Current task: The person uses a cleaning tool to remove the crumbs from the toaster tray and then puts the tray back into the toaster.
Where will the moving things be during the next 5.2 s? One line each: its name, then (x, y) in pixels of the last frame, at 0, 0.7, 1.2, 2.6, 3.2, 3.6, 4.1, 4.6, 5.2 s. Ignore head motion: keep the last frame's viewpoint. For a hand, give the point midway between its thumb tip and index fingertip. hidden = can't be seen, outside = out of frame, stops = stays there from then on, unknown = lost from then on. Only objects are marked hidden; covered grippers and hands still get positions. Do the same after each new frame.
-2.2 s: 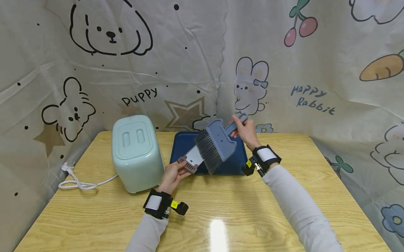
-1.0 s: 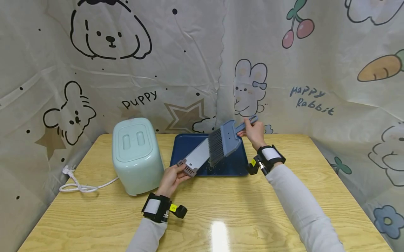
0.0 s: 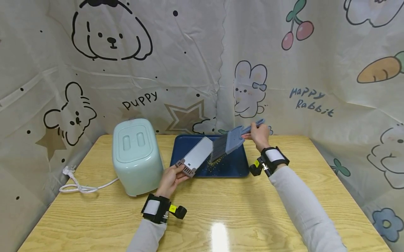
blue hand brush: (232, 141) (235, 145) (221, 145) (227, 142) (229, 140) (231, 141) (234, 144) (237, 144) (232, 148)
right hand: (244, 126) (245, 127) (232, 122) (237, 121) (240, 121) (242, 123) (244, 125) (247, 124) (239, 125)

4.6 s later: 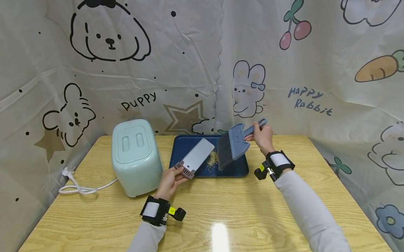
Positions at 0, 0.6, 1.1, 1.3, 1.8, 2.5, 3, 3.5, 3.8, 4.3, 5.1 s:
blue hand brush: (236, 143) (231, 147) (235, 147) (235, 146) (237, 148) (249, 152) (254, 154) (266, 159) (271, 161) (278, 163) (285, 166)
metal toaster crumb tray: (196, 157) (195, 159) (196, 159) (196, 159) (196, 159) (197, 161) (196, 162) (197, 162) (198, 163) stops
right hand: (246, 124) (238, 124) (242, 125) (244, 125) (246, 128) (264, 138) (273, 146) (286, 157) (292, 162) (297, 169) (298, 174)

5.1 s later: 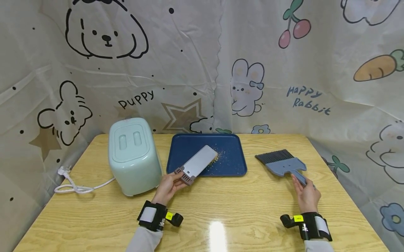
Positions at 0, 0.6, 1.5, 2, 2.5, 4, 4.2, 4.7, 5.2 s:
metal toaster crumb tray: (198, 164) (198, 164) (198, 164) (197, 164) (198, 163) (210, 156) (212, 155) stops
left hand: (180, 169) (180, 169) (180, 169) (179, 169) (180, 168) (195, 166) (197, 166) (199, 167) (204, 170)
right hand: (296, 173) (287, 181) (286, 186) (279, 175) (242, 164) (200, 167) (199, 167) (201, 166) (204, 166)

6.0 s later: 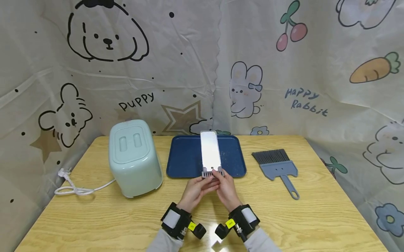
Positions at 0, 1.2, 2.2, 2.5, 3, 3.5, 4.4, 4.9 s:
metal toaster crumb tray: (211, 153) (204, 171) (184, 193) (180, 202) (167, 212) (165, 212) (158, 209) (156, 209)
left hand: (208, 174) (150, 189) (127, 168) (128, 168) (127, 169) (128, 170) (127, 172) (123, 168)
right hand: (208, 168) (209, 176) (191, 198) (186, 209) (175, 218) (171, 219) (161, 215) (158, 214)

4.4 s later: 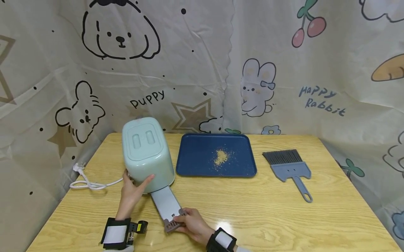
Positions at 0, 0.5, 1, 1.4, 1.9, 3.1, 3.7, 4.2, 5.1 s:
metal toaster crumb tray: (167, 206) (165, 206) (163, 204) (162, 202) (162, 201) (160, 197) stops
right hand: (171, 213) (168, 211) (163, 207) (161, 204) (160, 203) (157, 195) (158, 192) (157, 191) (161, 179)

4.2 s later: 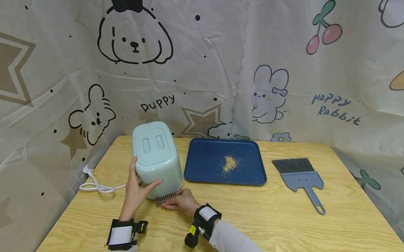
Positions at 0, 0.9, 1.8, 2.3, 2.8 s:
right hand: (165, 196) (169, 183) stops

